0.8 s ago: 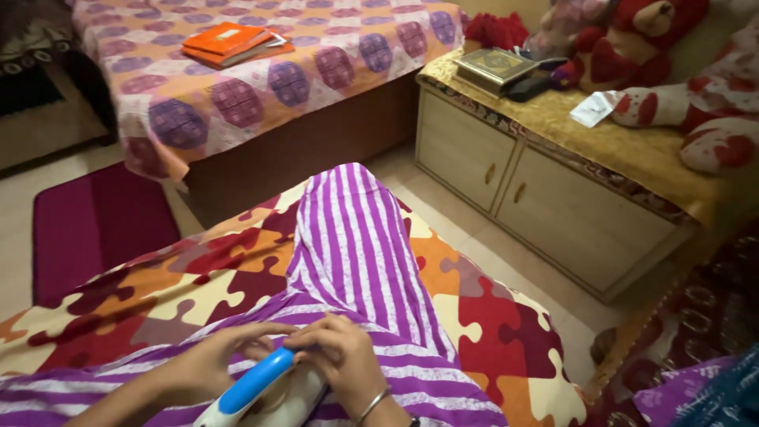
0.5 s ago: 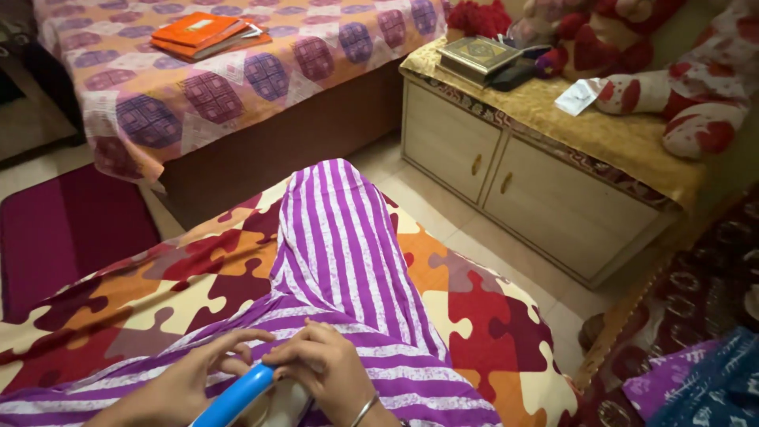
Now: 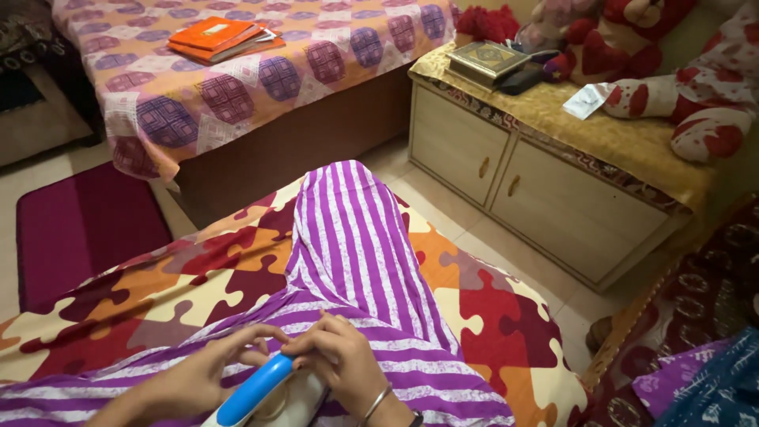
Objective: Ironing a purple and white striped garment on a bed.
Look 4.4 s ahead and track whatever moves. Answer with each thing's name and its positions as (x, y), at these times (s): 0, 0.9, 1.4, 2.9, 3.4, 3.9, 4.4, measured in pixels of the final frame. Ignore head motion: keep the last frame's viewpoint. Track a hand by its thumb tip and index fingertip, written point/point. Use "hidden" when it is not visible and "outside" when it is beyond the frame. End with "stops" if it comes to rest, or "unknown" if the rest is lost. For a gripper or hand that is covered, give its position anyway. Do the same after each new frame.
white iron with blue handle: (266, 399) (259, 405) (259, 404) (321, 411) (258, 349) outside (180, 376)
left hand: (267, 405)/(286, 334) (257, 407)/(268, 338) (268, 408)/(266, 340) (327, 399)/(287, 401) (287, 315)/(242, 333) (215, 392)/(161, 425) (181, 310)/(150, 342)
right hand: (296, 363)/(288, 347) (286, 363)/(283, 352) (285, 364)/(281, 352) (383, 356)/(369, 328) (374, 357)/(383, 317) (288, 366)/(286, 314) (284, 375)/(281, 327)

